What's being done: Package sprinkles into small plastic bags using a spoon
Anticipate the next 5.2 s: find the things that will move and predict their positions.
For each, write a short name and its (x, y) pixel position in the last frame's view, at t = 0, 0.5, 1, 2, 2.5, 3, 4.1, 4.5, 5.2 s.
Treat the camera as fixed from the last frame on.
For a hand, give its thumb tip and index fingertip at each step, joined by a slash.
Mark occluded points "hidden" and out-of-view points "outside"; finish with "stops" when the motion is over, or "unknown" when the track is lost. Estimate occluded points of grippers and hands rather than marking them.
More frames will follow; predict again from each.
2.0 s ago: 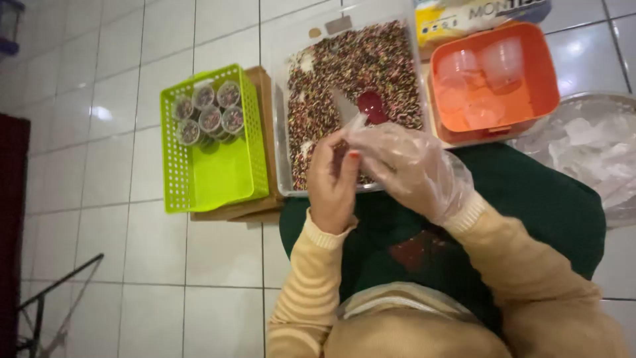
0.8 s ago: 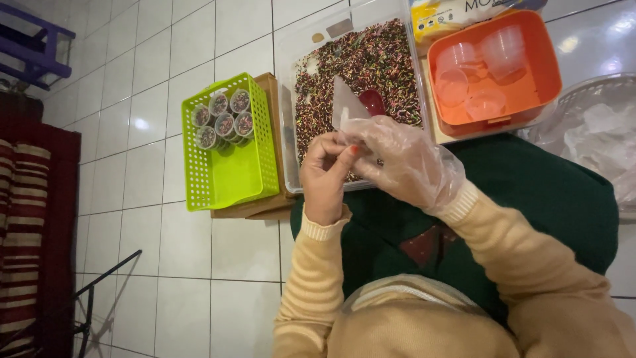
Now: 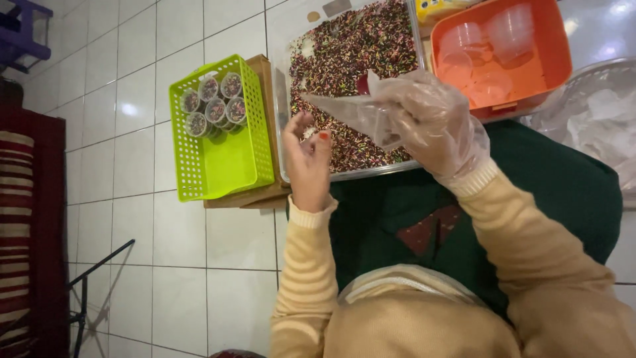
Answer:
small clear plastic bag: (358, 115) (350, 118) (342, 170) (313, 112) (323, 111) (329, 113) (331, 113) stops
left hand: (324, 133)/(305, 117) (318, 132)/(319, 117) (364, 200)/(374, 145) (327, 133)/(296, 105) (334, 128)/(307, 104) (340, 128)/(311, 100) (338, 127)/(318, 106) stops
right hand: (385, 99)/(376, 99) (406, 90)/(383, 91) (351, 167)/(329, 153) (375, 121)/(376, 113) (390, 99)/(389, 91) (383, 86)/(372, 69) (389, 78)/(378, 68) (387, 88)/(370, 82) (391, 94)/(383, 89)

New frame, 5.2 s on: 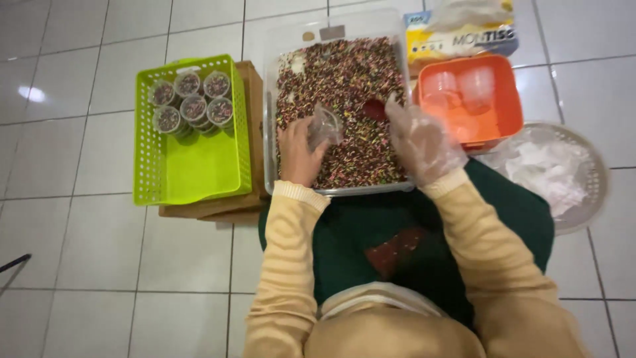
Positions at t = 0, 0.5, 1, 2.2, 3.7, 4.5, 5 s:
dark red plastic spoon: (376, 109) (365, 115) (368, 114) (369, 122) (373, 115) (376, 108) (365, 113)
right hand: (391, 119)/(385, 113) (389, 117)/(377, 109) (386, 123)/(378, 111) (390, 120)/(376, 116) (398, 115)/(390, 121) (391, 109)/(390, 106) (388, 111)/(373, 108)

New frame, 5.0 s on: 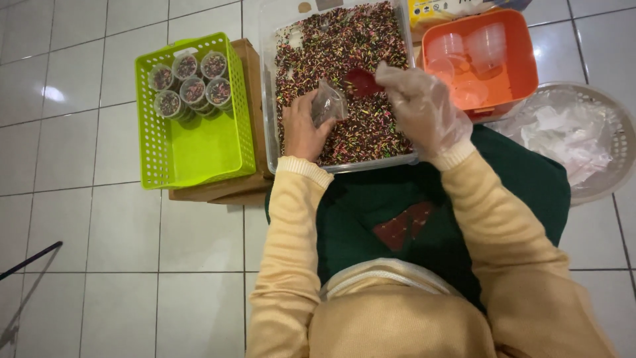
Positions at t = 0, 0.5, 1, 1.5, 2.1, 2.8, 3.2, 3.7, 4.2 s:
dark red plastic spoon: (363, 82) (367, 91) (352, 83) (382, 80) (370, 92) (366, 94) (349, 89) (366, 94) (353, 85)
right hand: (387, 77)/(372, 75) (389, 85)/(373, 84) (372, 83)/(368, 75) (403, 71)/(403, 84) (395, 80)/(381, 81) (384, 88)/(376, 87) (373, 89)/(366, 86) (383, 86)/(375, 86) (376, 86)/(370, 83)

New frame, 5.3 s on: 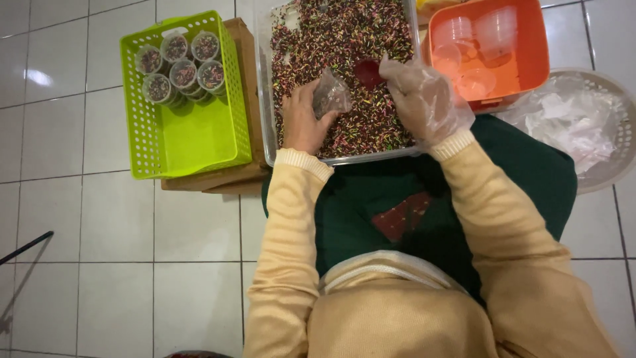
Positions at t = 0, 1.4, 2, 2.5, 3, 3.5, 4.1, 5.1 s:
small clear plastic bag: (331, 94) (331, 96) (331, 96) (331, 96) (331, 96) (332, 96) (333, 97) (304, 89)
dark red plastic spoon: (369, 74) (353, 77) (369, 84) (374, 71) (371, 80) (369, 73) (352, 77) (375, 71)
left hand: (338, 113)/(318, 81) (337, 115)/(318, 83) (338, 116)/(319, 84) (338, 116)/(319, 84) (339, 116)/(319, 84) (340, 115)/(320, 84) (343, 117)/(320, 85) (318, 95)/(295, 77)
right hand: (385, 70)/(381, 71) (380, 80)/(373, 75) (398, 73)/(382, 72) (396, 67)/(390, 66) (401, 70)/(387, 70) (384, 70)/(382, 70) (378, 80)/(370, 74) (406, 63)/(391, 71)

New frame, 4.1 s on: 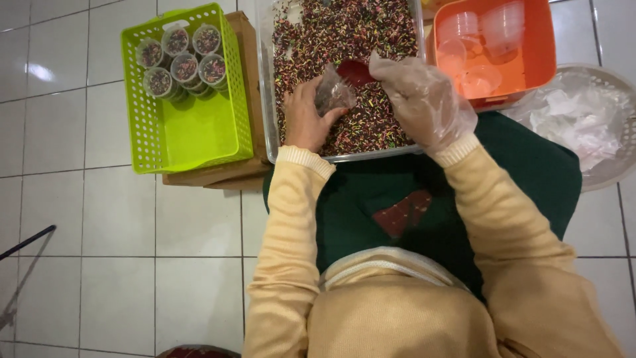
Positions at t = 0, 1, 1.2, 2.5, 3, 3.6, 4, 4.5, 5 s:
small clear plastic bag: (335, 92) (306, 83) (318, 80) (342, 83) (345, 81) (343, 83) (334, 86) stops
dark red plastic spoon: (355, 72) (379, 65) (374, 49) (353, 66) (377, 76) (362, 65) (379, 71) (363, 58) (377, 75)
left hand: (346, 112)/(322, 79) (320, 89)/(297, 70) (324, 91)/(304, 68) (348, 101)/(329, 69) (355, 95)/(333, 67) (355, 99)/(335, 72) (350, 106)/(324, 73) stops
right hand: (382, 74)/(374, 69) (411, 57)/(395, 65) (417, 50)/(401, 53) (384, 71)/(364, 68) (404, 71)/(392, 66) (398, 68)/(380, 57) (396, 70)/(383, 64) (400, 58)/(381, 59) (397, 64)/(386, 65)

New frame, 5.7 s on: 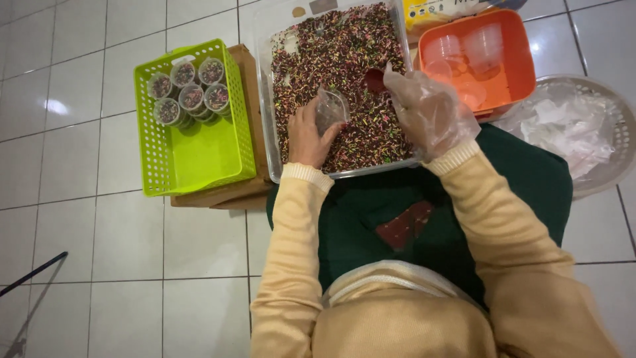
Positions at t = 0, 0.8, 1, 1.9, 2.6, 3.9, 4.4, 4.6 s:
dark red plastic spoon: (377, 81) (350, 91) (366, 85) (353, 81) (365, 79) (381, 67) (373, 92) (368, 97)
right hand: (400, 81)/(398, 87) (376, 89)/(370, 84) (382, 85)/(382, 80) (377, 84)/(373, 80) (387, 79)/(376, 75) (403, 67)/(395, 61) (385, 84)/(381, 86) (426, 129)/(384, 86)

